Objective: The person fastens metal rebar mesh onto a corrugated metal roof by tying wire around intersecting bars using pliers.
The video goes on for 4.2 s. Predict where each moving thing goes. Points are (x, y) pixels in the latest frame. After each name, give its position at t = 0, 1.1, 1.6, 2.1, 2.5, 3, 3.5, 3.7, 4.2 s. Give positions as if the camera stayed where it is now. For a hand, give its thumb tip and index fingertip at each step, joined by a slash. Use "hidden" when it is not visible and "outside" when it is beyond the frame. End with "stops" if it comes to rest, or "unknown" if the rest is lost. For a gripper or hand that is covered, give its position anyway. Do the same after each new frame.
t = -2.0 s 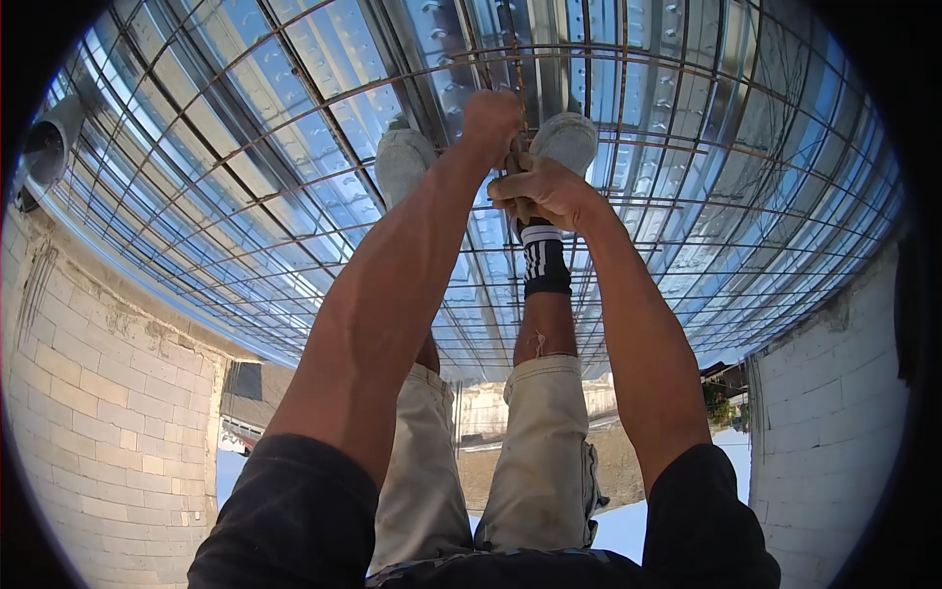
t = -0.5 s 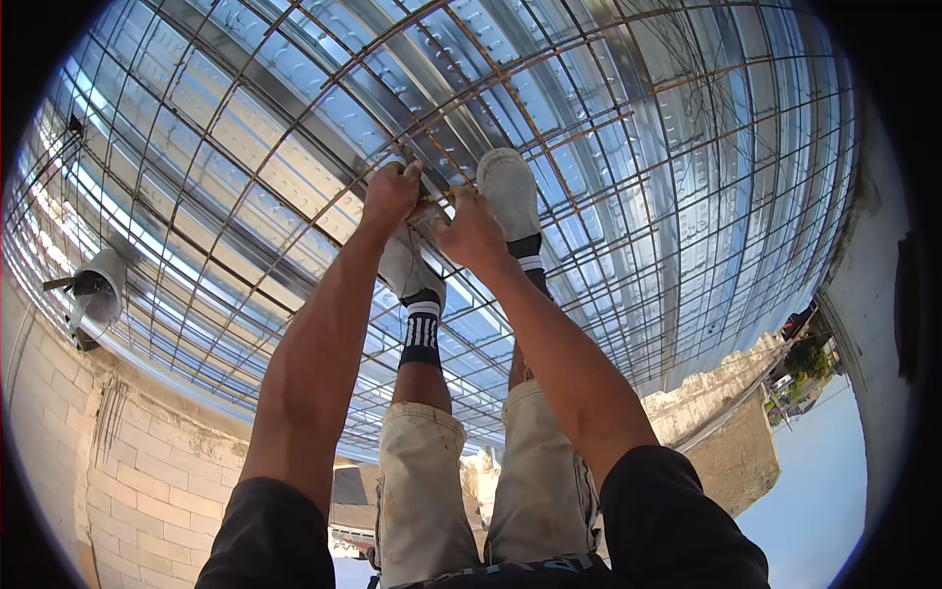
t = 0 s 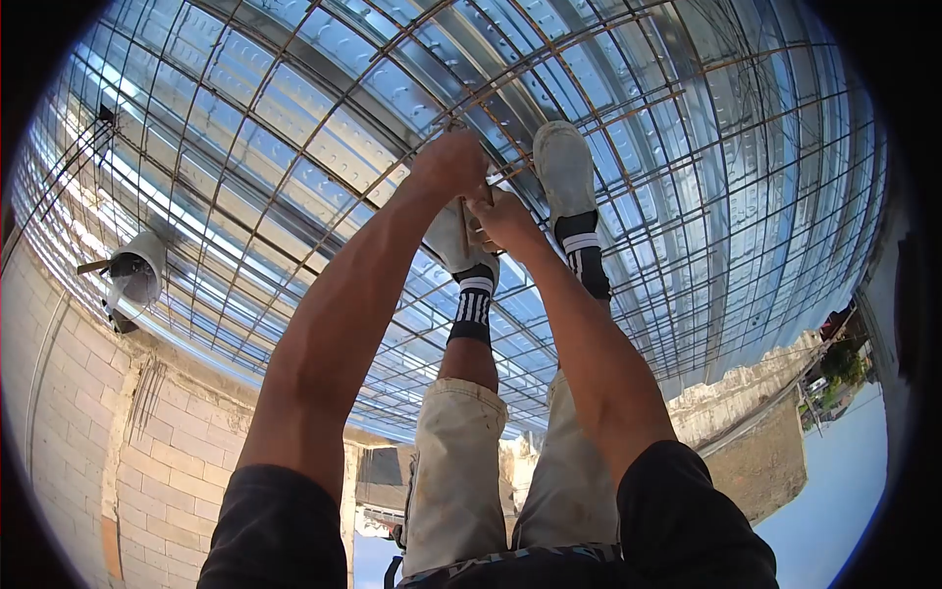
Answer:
metal pliers: (474, 216) (513, 181) (555, 196) (571, 121) (656, 196) (776, 428) (762, 574) outside (807, 571)
left hand: (481, 163)/(466, 156) (421, 128)/(415, 128) (384, 164)/(381, 166) (459, 44)/(471, 36) (546, 165)/(548, 161) (784, 502)/(768, 463) unknown
right hand: (471, 201)/(471, 210) (501, 184)/(511, 207) (537, 212)/(541, 225) (553, 165)/(553, 168) (673, 229)/(666, 216) (754, 452)/(749, 452) outside/(710, 587) outside outside/(772, 567)

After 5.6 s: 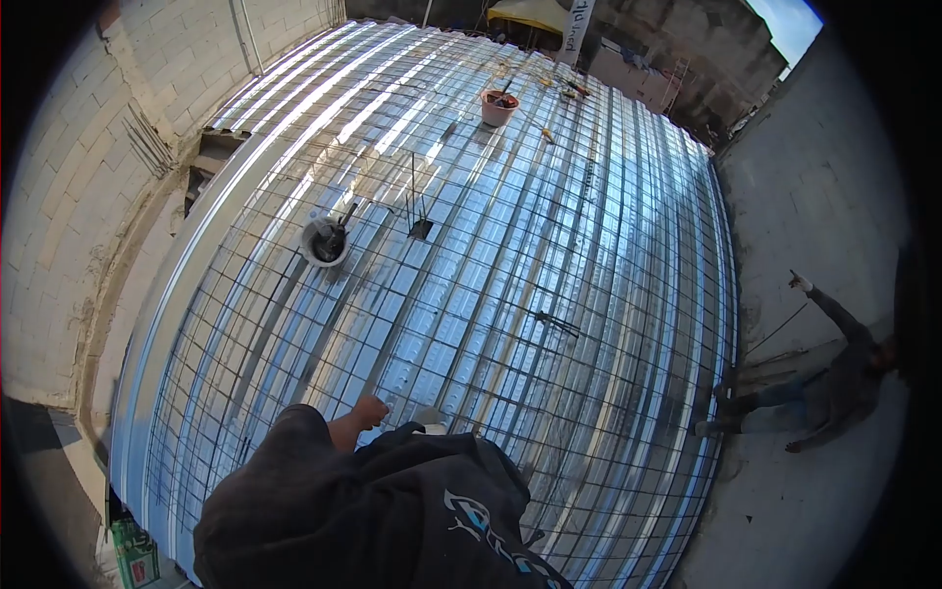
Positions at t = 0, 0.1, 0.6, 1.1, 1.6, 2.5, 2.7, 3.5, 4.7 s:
metal pliers: (533, 539) (537, 537) (536, 534) (534, 533) (531, 534) (528, 544) (524, 547) (519, 548) (541, 522)
left hand: (383, 422)/(382, 415) (390, 419)/(388, 412) (417, 384)/(413, 387) (396, 393)/(393, 400) (405, 384)/(401, 387) (430, 110)/(412, 94) (436, 103)/(420, 86) (450, 110)/(430, 90) (409, 361)/(408, 366)
right hand: (511, 538)/(509, 540) (510, 540)/(508, 542) (513, 535)/(509, 538) (513, 522)/(509, 526) (512, 513)/(509, 516) (509, 509)/(506, 512) (508, 510)/(506, 512) (505, 515)/(503, 516) (521, 524)/(519, 524)

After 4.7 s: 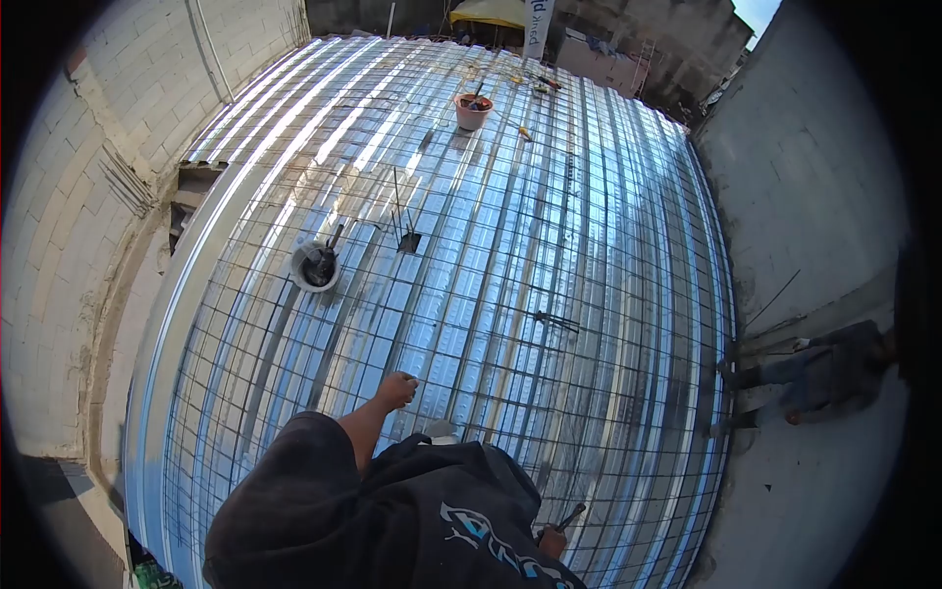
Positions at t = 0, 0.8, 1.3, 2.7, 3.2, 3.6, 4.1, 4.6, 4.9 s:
metal pliers: (567, 521) (560, 545) (540, 551) (532, 551) (564, 531) (555, 539) (551, 544) (566, 540) (570, 541)
left hand: (417, 381)/(416, 385) (395, 186)/(367, 165) (390, 345)/(385, 350) (420, 392)/(419, 400) (409, 413)/(410, 406) (409, 413)/(409, 410) (423, 397)/(420, 403) (419, 404)/(415, 409) (435, 409)/(431, 414)
right hand: (547, 526)/(546, 527) (540, 539)/(535, 542) (520, 555)/(517, 558) (517, 551)/(511, 556) (539, 538)/(532, 541) (532, 537)/(529, 540) (532, 545)/(530, 546) (553, 544)/(554, 543) (557, 548)/(558, 546)

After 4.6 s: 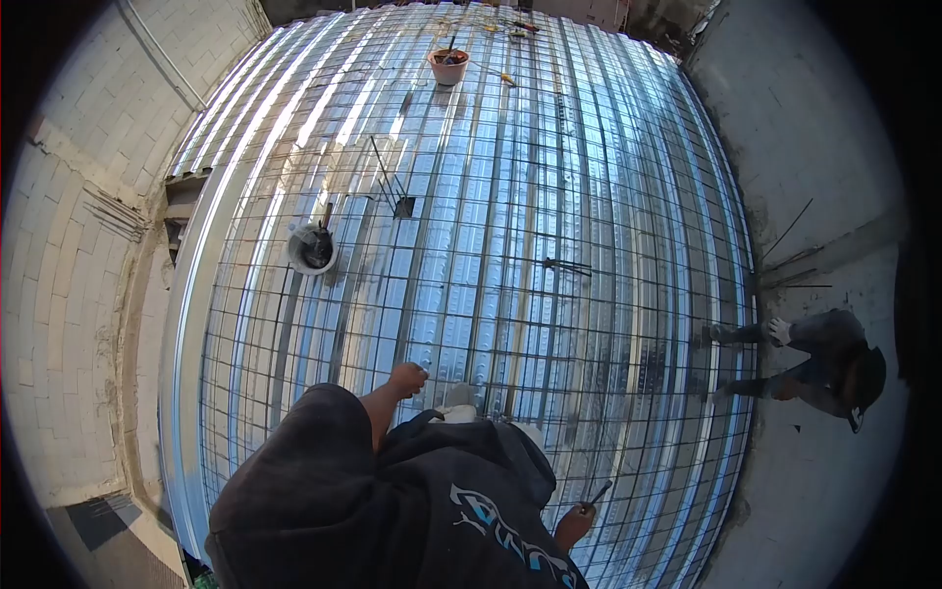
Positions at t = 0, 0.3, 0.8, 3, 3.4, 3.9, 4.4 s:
metal pliers: (593, 501) (597, 501) (610, 507) (638, 468) (631, 479) stops
left hand: (427, 374)/(425, 379) (444, 377)/(442, 382) (472, 403)/(469, 406) (319, 257)/(270, 245) (360, 219)/(317, 202) (447, 383)/(432, 370) (438, 418)/(416, 411)
right hand: (579, 506)/(581, 504) (584, 510)/(586, 507) (591, 517)/(591, 515) (624, 486)/(623, 483) (611, 498)/(612, 496) (613, 501)/(612, 498) (620, 490)/(620, 488)

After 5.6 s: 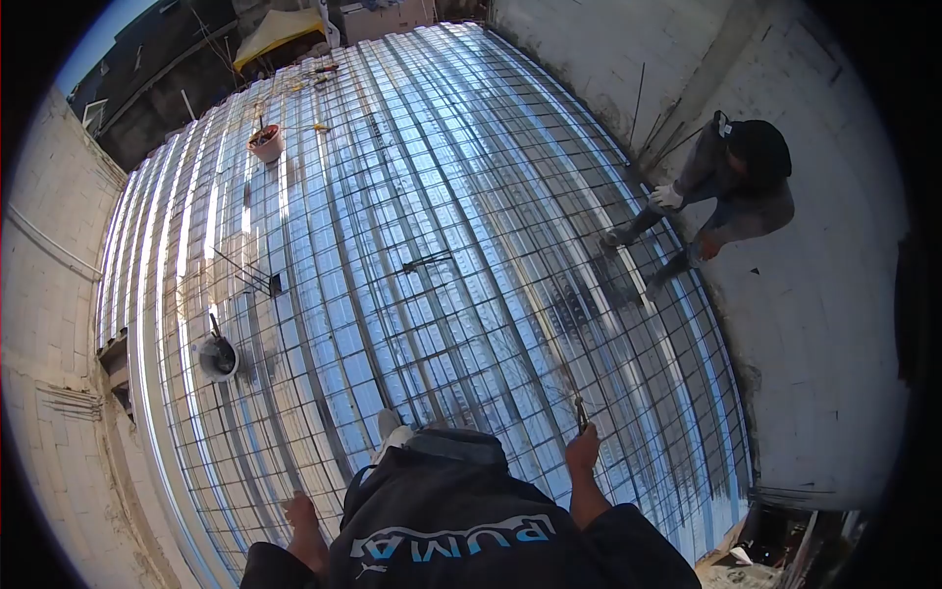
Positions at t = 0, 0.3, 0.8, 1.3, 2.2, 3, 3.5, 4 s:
metal pliers: (580, 414) (553, 433) (499, 420) (460, 436) (478, 372) (478, 404) (470, 389) (463, 387)
thin piece of tie wire: hidden hidden (466, 406) (438, 430) hidden (442, 379) stops
left hand: (306, 491)/(288, 496) (344, 450)/(344, 456) (453, 395)/(451, 393) (426, 421)/(431, 427) (444, 367)/(441, 351) (443, 378)/(439, 375) stops
right hand: (581, 438)/(586, 429) (556, 450)/(558, 444) (503, 428)/(503, 415) (457, 442)/(459, 438) (477, 378)/(480, 375) (477, 411)/(480, 409) (469, 397)/(472, 394) (463, 394)/(466, 392)

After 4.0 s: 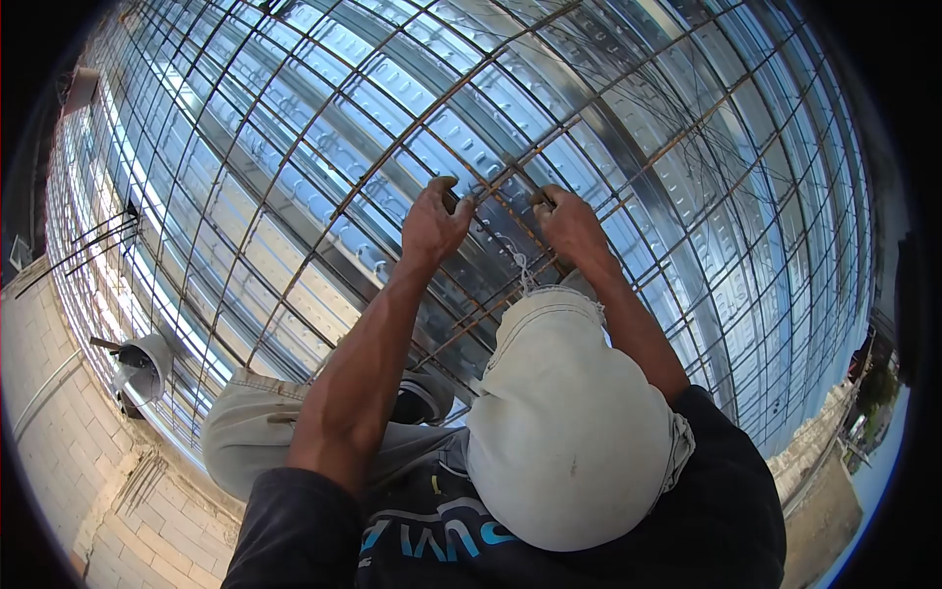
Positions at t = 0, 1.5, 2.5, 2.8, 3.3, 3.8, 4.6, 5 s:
metal pliers: (531, 187) (504, 204) (524, 183) (525, 197) (564, 194) (546, 193) (534, 199) (530, 199)
thin piece of tie wire: (469, 196) (486, 193) (498, 179) (499, 178) (501, 184) (494, 190) (489, 193) (486, 196)
left hand: (467, 202)/(454, 184) (487, 199)/(490, 185) (501, 198)/(499, 183) (498, 192)/(497, 184) (489, 201)/(486, 183) (490, 199)/(488, 186) stops
right hand: (540, 208)/(542, 199) (503, 226)/(509, 221) (543, 199)/(545, 194) (525, 225)/(531, 221) (583, 229)/(586, 205) (573, 232)/(558, 216) (585, 225)/(576, 190) (572, 220)/(568, 184)

